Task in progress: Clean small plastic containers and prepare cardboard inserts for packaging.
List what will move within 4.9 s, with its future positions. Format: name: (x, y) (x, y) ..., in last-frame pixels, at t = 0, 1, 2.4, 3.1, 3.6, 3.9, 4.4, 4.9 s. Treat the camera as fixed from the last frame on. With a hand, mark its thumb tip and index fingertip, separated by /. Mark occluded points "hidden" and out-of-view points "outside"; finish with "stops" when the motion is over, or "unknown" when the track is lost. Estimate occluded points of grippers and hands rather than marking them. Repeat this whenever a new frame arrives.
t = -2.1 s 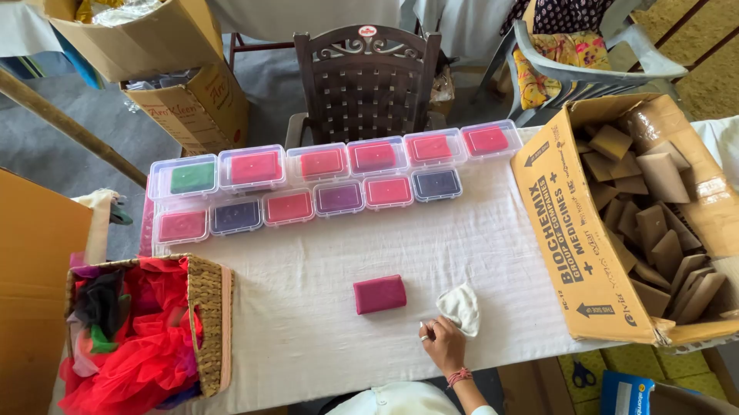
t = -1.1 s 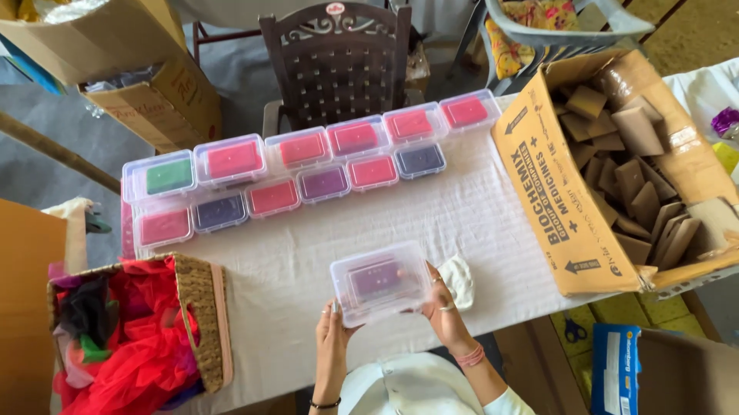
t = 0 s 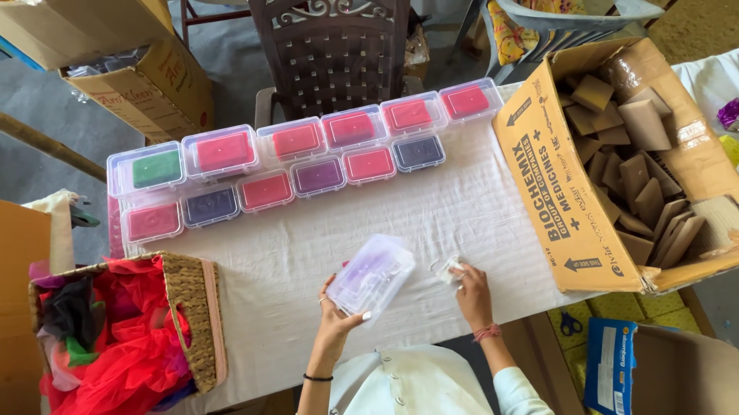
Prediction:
clear plastic container with hinged lid: (371, 278) (355, 289) (336, 278) (363, 286) (341, 280) (358, 272) (361, 282) (380, 293)
white wiping cloth: (448, 270) (362, 246) (353, 280) (356, 289) (362, 264) (339, 290) (393, 267) (430, 240)
left hand: (368, 313)/(329, 276) (350, 291)/(332, 271) (326, 288)/(305, 274) (359, 304)/(324, 266) (333, 290)/(297, 266) (331, 288)/(304, 268) (343, 289)/(326, 270) (352, 295)/(347, 279)
right hand: (461, 281)/(454, 262) (362, 287)/(368, 243) (354, 303)/(351, 264) (362, 289)/(359, 263) (352, 290)/(352, 252) (339, 325)/(326, 293) (402, 255)/(397, 250) (449, 228)/(440, 232)

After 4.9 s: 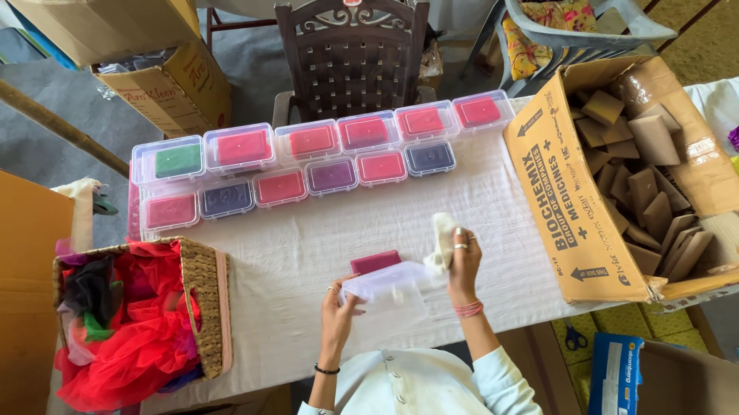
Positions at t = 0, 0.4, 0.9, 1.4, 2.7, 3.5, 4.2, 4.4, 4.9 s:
clear plastic container with hinged lid: (388, 293) (362, 261) (375, 267) (384, 287) (377, 249) (373, 252) (363, 248) (388, 249) (391, 257)
white wiping cloth: (440, 243) (383, 255) (363, 259) (372, 255) (403, 258) (396, 256) (403, 253) (412, 233) (402, 240)
left hand: (361, 294)/(357, 278) (335, 283)/(347, 275) (341, 284)/(356, 287) (363, 288)/(372, 292) (343, 265)/(361, 256) (338, 264)/(356, 253) (323, 267)/(343, 252) (351, 267)/(363, 248) (360, 274)/(369, 254)
right hand: (459, 232)/(450, 236) (393, 279)/(391, 250) (368, 281)/(359, 261) (375, 277)/(367, 261) (404, 274)/(398, 262) (407, 263)/(400, 258) (408, 267)/(409, 248) (409, 254)/(409, 236) (405, 262)/(397, 248)

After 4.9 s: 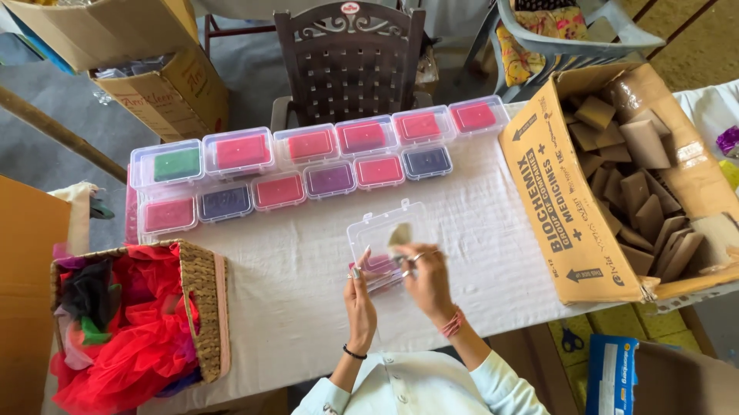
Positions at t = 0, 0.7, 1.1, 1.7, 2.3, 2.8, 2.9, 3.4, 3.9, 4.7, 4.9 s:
clear plastic container with hinged lid: (388, 256) (385, 257) (388, 258) (386, 253) (385, 247) (387, 275) (378, 269) (368, 264) (374, 257) (373, 263) (368, 270)
white wiping cloth: (400, 239) (395, 229) (384, 241) (409, 232) (392, 247) (418, 248) (451, 231) (393, 234) (370, 249) (393, 235) (358, 246)
left hand: (358, 273)/(366, 254) (356, 271)/(368, 259) (357, 270)/(370, 261) (355, 270)/(367, 252) (369, 279)/(378, 254) (358, 271)/(361, 262) (354, 269)/(361, 258) (340, 271)/(358, 251) (341, 279)/(359, 260) (337, 277)/(359, 266) (336, 284)/(358, 292)
right hand: (402, 261)/(395, 247) (401, 254)/(392, 242) (396, 255)/(386, 246) (410, 251)/(403, 239) (388, 268)/(393, 244) (432, 238)/(428, 243) (437, 234)/(441, 227) (395, 255)/(389, 228) (382, 273)/(369, 250) (399, 265)/(387, 241) (374, 266)/(363, 245)

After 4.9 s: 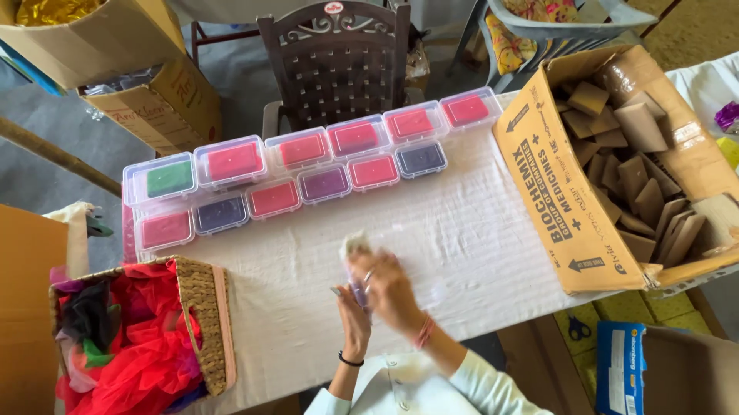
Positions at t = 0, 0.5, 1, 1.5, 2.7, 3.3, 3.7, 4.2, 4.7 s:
clear plastic container with hinged lid: (367, 271) (374, 252) (358, 255) (352, 256) (326, 277) (297, 287) (301, 284) (283, 275) (283, 275)
white wiping cloth: (354, 249) (339, 265) (340, 291) (369, 268) (439, 271) (457, 258) stops
left hand: (336, 287)/(359, 293) (320, 277)/(352, 258) (318, 272)/(342, 256) (312, 278)/(332, 257) (305, 303)/(316, 294) (281, 316)/(291, 302) (280, 308)/(287, 302) (361, 290)/(353, 274) (374, 280)/(347, 271)
right hand: (371, 268)/(358, 247) (361, 295)/(339, 282) (371, 300)/(350, 293) (395, 286)/(377, 271) (425, 268)/(436, 251) (408, 263)/(414, 247) (391, 266)/(406, 245) (392, 269)/(400, 252) (390, 269)/(398, 248)

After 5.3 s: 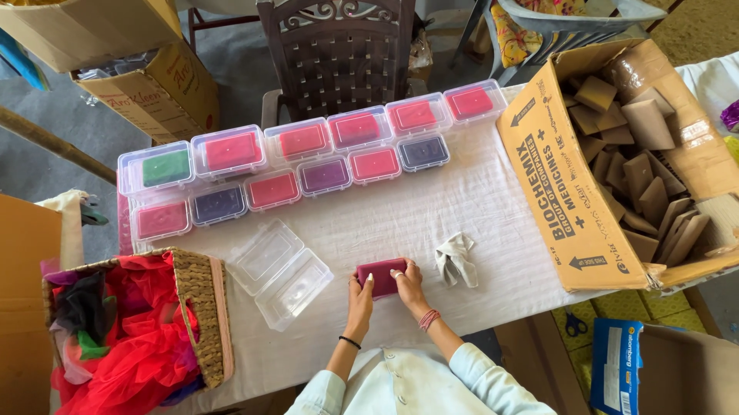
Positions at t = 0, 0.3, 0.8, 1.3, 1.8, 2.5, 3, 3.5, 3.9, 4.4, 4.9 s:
clear plastic container with hinged lid: (279, 274) (279, 274) (279, 274) (279, 274) (279, 274) (279, 274) (266, 264) (261, 264) (336, 267) stops
magenta fabric-wrapped insert: (381, 278) (384, 279) (383, 279) (382, 280) (384, 284) (388, 287) (402, 270) (412, 267) (402, 264) (375, 271) (360, 285)
left hand: (368, 277)/(364, 271) (371, 273)/(377, 272) (364, 271)/(375, 275) (362, 272)/(372, 274) (355, 271)/(371, 272) (361, 274)/(378, 270) (341, 281)/(329, 270) (308, 289)/(298, 274) (385, 307)/(386, 284) (345, 303)/(345, 293) (358, 309)/(351, 272)
right hand: (393, 270)/(399, 258) (399, 265)/(394, 263) (393, 276)/(393, 263) (399, 274)/(392, 264) (395, 282)/(389, 270) (399, 286)/(389, 268) (414, 268)/(409, 254) (426, 264)/(420, 251) (414, 263)/(410, 249) (380, 270)/(379, 258) (364, 278)/(363, 270)

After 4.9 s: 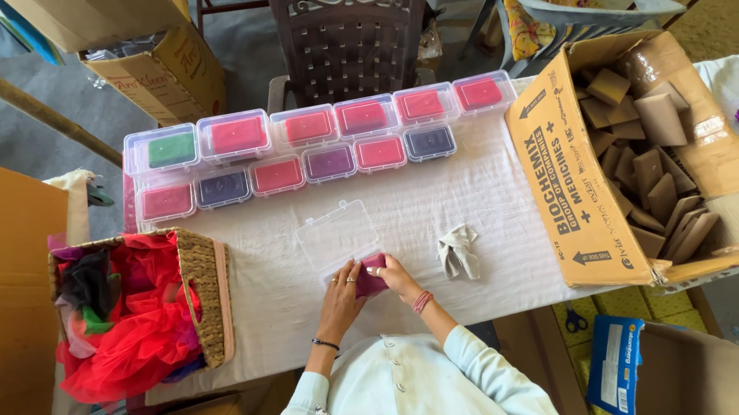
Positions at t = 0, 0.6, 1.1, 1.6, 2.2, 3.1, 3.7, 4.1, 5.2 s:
clear plastic container with hinged lid: (344, 254) (344, 254) (344, 254) (346, 252) (348, 251) (348, 251) (358, 270) (359, 269) (363, 258)
left hand: (362, 299)/(357, 263) (358, 297)/(348, 263) (360, 297)/(349, 263) (361, 293)/(346, 265) (338, 355)/(321, 337) (323, 291)/(299, 273) (307, 265)/(318, 267) (361, 301)/(334, 270) (358, 292)/(346, 262)
right hand: (369, 269)/(369, 261) (372, 269)/(375, 256) (375, 276)/(376, 263) (389, 280)/(387, 268) (515, 393)/(527, 370) unknown

